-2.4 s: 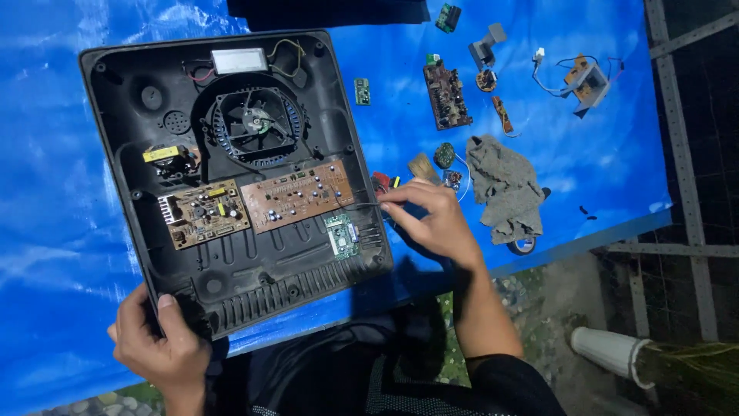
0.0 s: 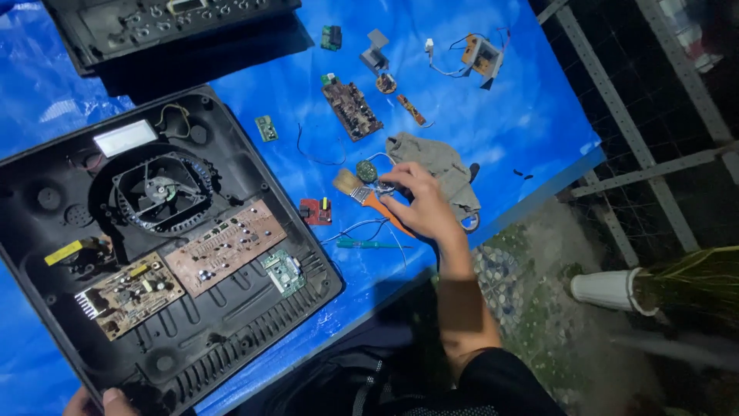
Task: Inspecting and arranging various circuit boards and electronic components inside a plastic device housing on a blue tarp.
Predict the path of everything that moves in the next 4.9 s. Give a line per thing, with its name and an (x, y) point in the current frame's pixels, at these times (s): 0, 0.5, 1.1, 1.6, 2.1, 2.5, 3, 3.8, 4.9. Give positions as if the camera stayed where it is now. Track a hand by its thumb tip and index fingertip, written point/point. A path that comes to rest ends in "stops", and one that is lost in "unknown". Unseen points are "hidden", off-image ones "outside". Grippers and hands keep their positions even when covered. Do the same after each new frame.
small square circuit board with capacitors: (385, 185) (388, 186) (418, 156) (443, 121) (401, 139) (372, 169) (373, 160) (353, 157) (353, 157)
red circuit board: (315, 210) (315, 210) (315, 210) (315, 210) (315, 210) (315, 210) (315, 210) (308, 205) (18, 191)
right hand: (383, 198)/(378, 177) (388, 196)/(391, 181) (419, 167)/(427, 148) (450, 131)/(458, 117) (406, 153)/(416, 120) (372, 180)/(366, 157) (375, 169)/(369, 148) (308, 217)/(303, 190) outside

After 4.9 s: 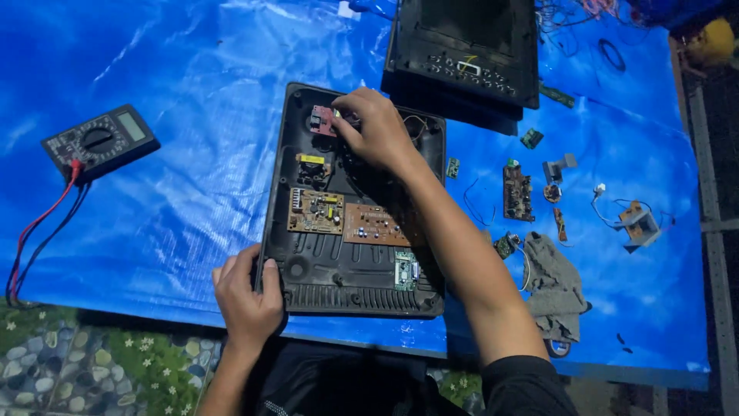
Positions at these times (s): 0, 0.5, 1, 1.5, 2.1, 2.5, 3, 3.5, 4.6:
red circuit board: (324, 120) (312, 135) (311, 141) (311, 141) (312, 140) (311, 141) (310, 140) (312, 140) (319, 146)
right hand: (336, 120)/(338, 108) (323, 134)/(323, 122) (324, 142)/(321, 128) (322, 151)/(319, 128) (323, 153)/(319, 125) (330, 146)/(327, 120) (326, 151)/(323, 126) (329, 150)/(323, 124) (480, 188)/(487, 168)

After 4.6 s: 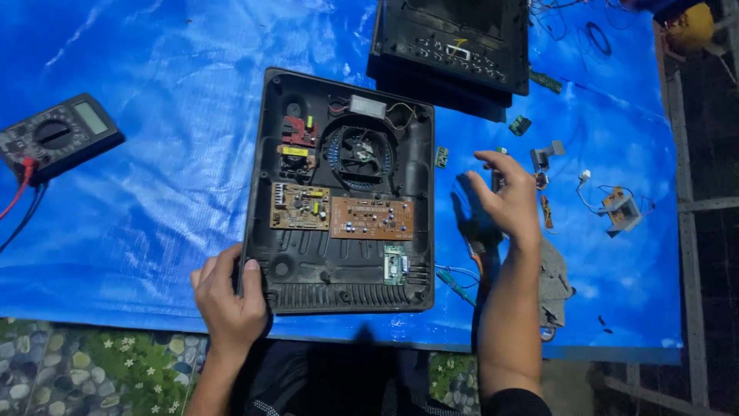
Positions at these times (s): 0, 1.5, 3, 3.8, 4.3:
round circuit board: (492, 234) (492, 234) (491, 227) (504, 233) (529, 233)
left hand: (252, 265)/(245, 247) (245, 269)/(236, 255) stops
right hand: (471, 176)/(478, 155) (513, 232)/(517, 217) (490, 240)/(500, 227) (520, 239)/(512, 238) (540, 243)/(532, 237)

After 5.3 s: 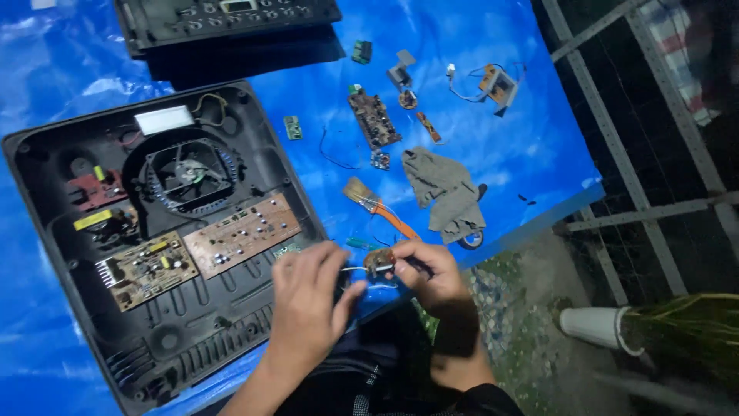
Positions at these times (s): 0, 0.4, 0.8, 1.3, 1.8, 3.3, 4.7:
round circuit board: (380, 263) (412, 250) (408, 243) (410, 239) (405, 224) (244, 311) (14, 148)
thin white wire: (353, 268) (391, 259) (391, 260) (424, 225) (380, 240) (271, 101) (271, 101)
left hand: (364, 284)/(346, 250) (379, 260)/(370, 253) (383, 263)/(379, 285) (384, 264)/(361, 233) (370, 260)/(367, 267) (226, 310)/(232, 324) (5, 336)/(80, 343)
right hand: (399, 270)/(387, 263) (425, 259)/(417, 254) (421, 254)/(414, 248) (422, 249)/(413, 242) (416, 235)/(414, 230) (263, 332)/(245, 312) (29, 146)/(1, 130)

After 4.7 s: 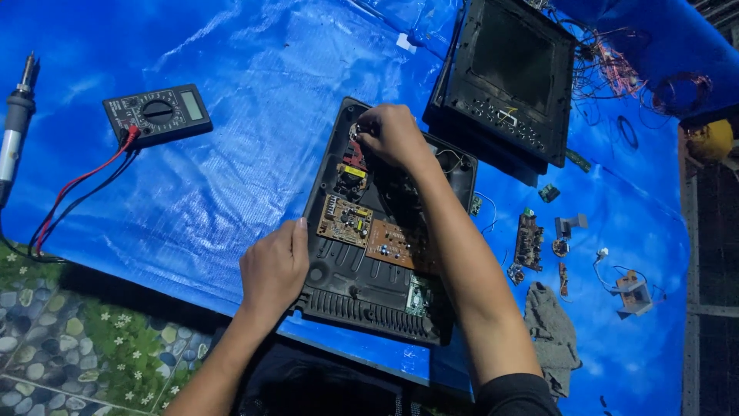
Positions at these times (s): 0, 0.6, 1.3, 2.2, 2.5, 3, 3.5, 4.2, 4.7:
right hand: (362, 135)/(360, 121) (363, 136)/(360, 122) (362, 132)/(360, 119) (370, 153)/(368, 140) (369, 152)/(367, 143) (368, 153)/(368, 144) (370, 151)/(368, 136) (482, 192)/(484, 182) (551, 240)/(558, 233)

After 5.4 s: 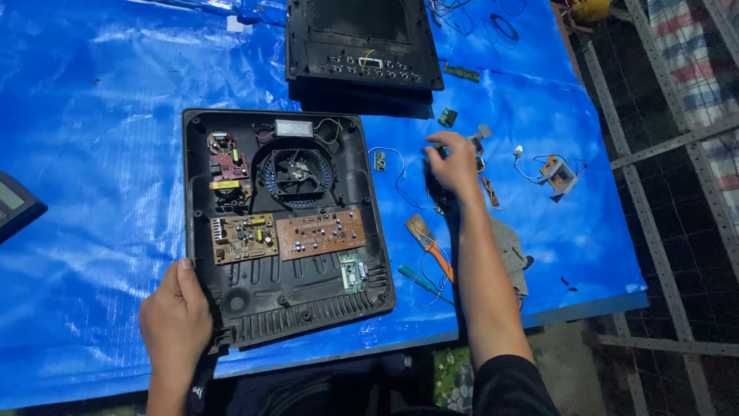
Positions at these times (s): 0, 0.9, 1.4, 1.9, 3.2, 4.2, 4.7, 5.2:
round circuit board: hidden (481, 164) (471, 167) (442, 155) (333, 145) stops
silver rectangular module with wires: (293, 128) (293, 128) (293, 128) (293, 128) (293, 128) (290, 133) (283, 117) (375, 135)
left hand: (184, 268)/(193, 278) (188, 266)/(194, 284) (187, 267)/(194, 287) (186, 269)/(193, 288) (182, 270)/(191, 284) (182, 273)/(190, 287) (180, 272)/(188, 289) (170, 268)/(190, 300)
right hand: (428, 149)/(429, 140) (481, 178)/(491, 160) (478, 174)/(482, 166) (450, 162)/(452, 149) (343, 145)/(342, 134) (337, 134)/(335, 129) (332, 102)/(329, 94) (454, 133)/(449, 123)

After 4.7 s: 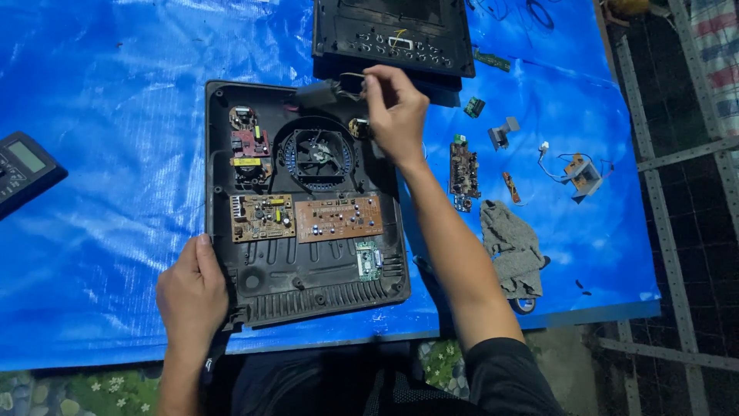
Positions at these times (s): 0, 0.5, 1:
silver rectangular module with wires: (316, 94) (413, 119) (335, 251)
left hand: (203, 243)/(209, 260) (194, 238)/(211, 271) (176, 252)/(186, 240)
right hand: (368, 81)/(365, 72) (495, 124)/(491, 113) (408, 238)/(405, 237)

